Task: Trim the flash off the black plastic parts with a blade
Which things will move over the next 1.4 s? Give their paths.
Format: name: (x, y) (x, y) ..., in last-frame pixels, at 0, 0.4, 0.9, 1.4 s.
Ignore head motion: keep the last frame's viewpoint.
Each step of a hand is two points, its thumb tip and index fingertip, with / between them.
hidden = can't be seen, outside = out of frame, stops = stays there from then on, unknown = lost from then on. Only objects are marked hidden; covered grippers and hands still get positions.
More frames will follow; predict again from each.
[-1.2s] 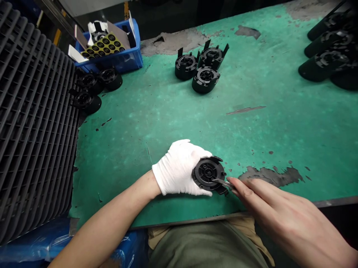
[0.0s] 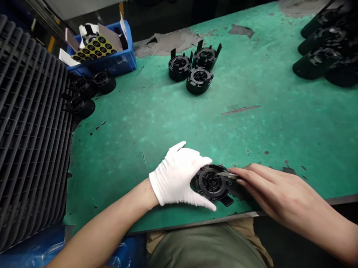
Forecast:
right hand: (241, 180)/(230, 173) (241, 181)/(229, 173) (248, 179)/(231, 171) (259, 177)/(229, 170)

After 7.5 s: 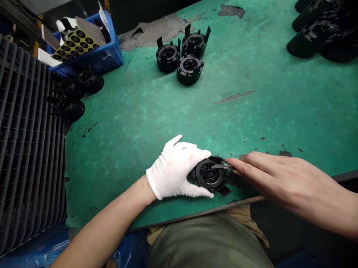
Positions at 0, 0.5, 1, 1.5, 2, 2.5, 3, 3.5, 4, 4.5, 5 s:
round black plastic part: (210, 175) (211, 175) (210, 175) (205, 171) stops
metal trimming knife: (227, 167) (232, 164) (235, 170) (229, 169) (228, 168) (226, 166) (225, 163) (226, 164) (225, 163) (228, 163) (229, 169)
left hand: (217, 200)/(210, 156) (218, 201)/(211, 157) (217, 201)/(210, 158) (211, 183)/(207, 149) (217, 197)/(208, 158) (218, 200)/(207, 164) (214, 200)/(207, 157) (213, 195)/(207, 159) (212, 193)/(207, 158) (216, 195)/(207, 164) (217, 194)/(208, 164)
right hand: (253, 170)/(222, 160) (249, 168)/(229, 161) (246, 173)/(230, 166) (241, 172)/(226, 162) (253, 171)/(223, 162) (251, 164)/(219, 161) (248, 159)/(220, 160) (249, 157)/(219, 155) (248, 159)/(222, 159) (254, 157)/(223, 157) (262, 179)/(225, 165)

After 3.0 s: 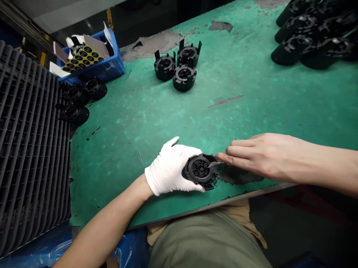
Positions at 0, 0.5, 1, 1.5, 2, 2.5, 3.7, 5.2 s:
round black plastic part: (200, 170) (201, 170) (201, 170) (202, 171) (202, 170) (202, 170) (195, 159) (196, 159)
metal trimming knife: (219, 162) (220, 162) (219, 162) (222, 162) (222, 168) (222, 171) (223, 165) (216, 162)
left hand: (210, 197)/(203, 157) (209, 193)/(203, 159) (207, 191)/(203, 158) (212, 193)/(203, 163) (212, 191)/(204, 164) (211, 192)/(203, 162) (206, 183)/(187, 150) (210, 181)/(196, 144)
right hand: (240, 158)/(214, 159) (240, 156)/(213, 155) (240, 157)/(216, 158) (245, 156)/(217, 157) (253, 176)/(218, 163) (247, 174)/(217, 164) (232, 173)/(217, 159) (238, 166)/(211, 158)

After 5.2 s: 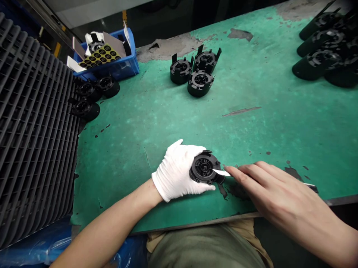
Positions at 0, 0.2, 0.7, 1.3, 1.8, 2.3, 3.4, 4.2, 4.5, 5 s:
round black plastic part: (205, 168) (204, 168) (204, 168) (206, 168) (206, 163) (213, 162) hidden (195, 153) stops
metal trimming knife: (227, 173) (226, 172) (225, 172) (222, 167) (243, 164) (253, 133) (203, 142) (214, 149) (211, 148) (203, 152)
left hand: (219, 193)/(206, 152) (217, 192)/(205, 152) (217, 192)/(205, 151) (218, 191)/(206, 150) (217, 187)/(209, 152) (218, 184)/(213, 150) unknown
right hand: (251, 181)/(222, 169) (251, 179)/(226, 170) (252, 177)/(225, 166) (241, 173)/(219, 163) (251, 177)/(236, 161) (246, 145)/(240, 131) (213, 144)/(203, 140) (223, 156)/(203, 145) (219, 152)/(213, 148) (217, 149)/(209, 155)

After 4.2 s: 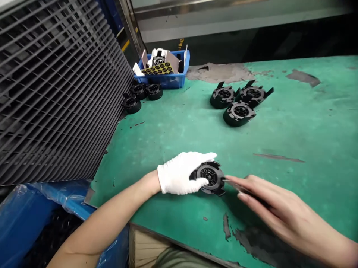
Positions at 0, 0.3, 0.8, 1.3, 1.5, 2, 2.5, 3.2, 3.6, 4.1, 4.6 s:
metal trimming knife: (232, 185) (229, 182) (219, 182) (225, 177) (227, 175) (222, 175) (218, 174) (223, 173) (217, 174) (221, 172) (221, 173)
left hand: (212, 189)/(217, 160) (218, 214)/(217, 165) (220, 214)/(218, 166) (219, 210)/(218, 163) (213, 200)/(216, 157) (214, 222)/(216, 165) (212, 219)/(219, 165) (210, 213)/(216, 157) (211, 216)/(217, 159) (210, 207)/(218, 161) (211, 216)/(220, 162)
right hand: (239, 195)/(222, 175) (237, 189)/(230, 182) (235, 185)/(224, 188) unknown

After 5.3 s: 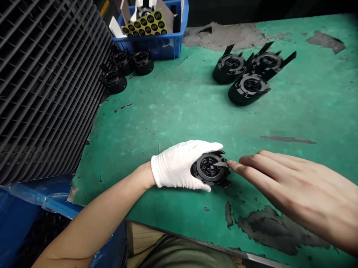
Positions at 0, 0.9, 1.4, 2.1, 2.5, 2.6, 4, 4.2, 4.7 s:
metal trimming knife: (226, 165) (239, 164) (231, 160) (231, 164) (230, 174) (230, 174) (256, 174) (237, 170) (236, 168)
left hand: (215, 201)/(223, 147) (216, 193)/(222, 146) (218, 194)/(224, 150) (217, 196)/(227, 152) (214, 195)/(221, 152) (213, 194)/(220, 152) (224, 203)/(206, 155) (229, 199)/(212, 161) (221, 192)/(216, 158)
right hand: (259, 178)/(229, 171) (261, 172)/(238, 166) (253, 163)/(228, 163) (265, 170)/(233, 169) (264, 191)/(231, 180) (263, 191)/(231, 180) (263, 182)/(250, 171) (256, 185)/(242, 177) (255, 175)/(243, 170)

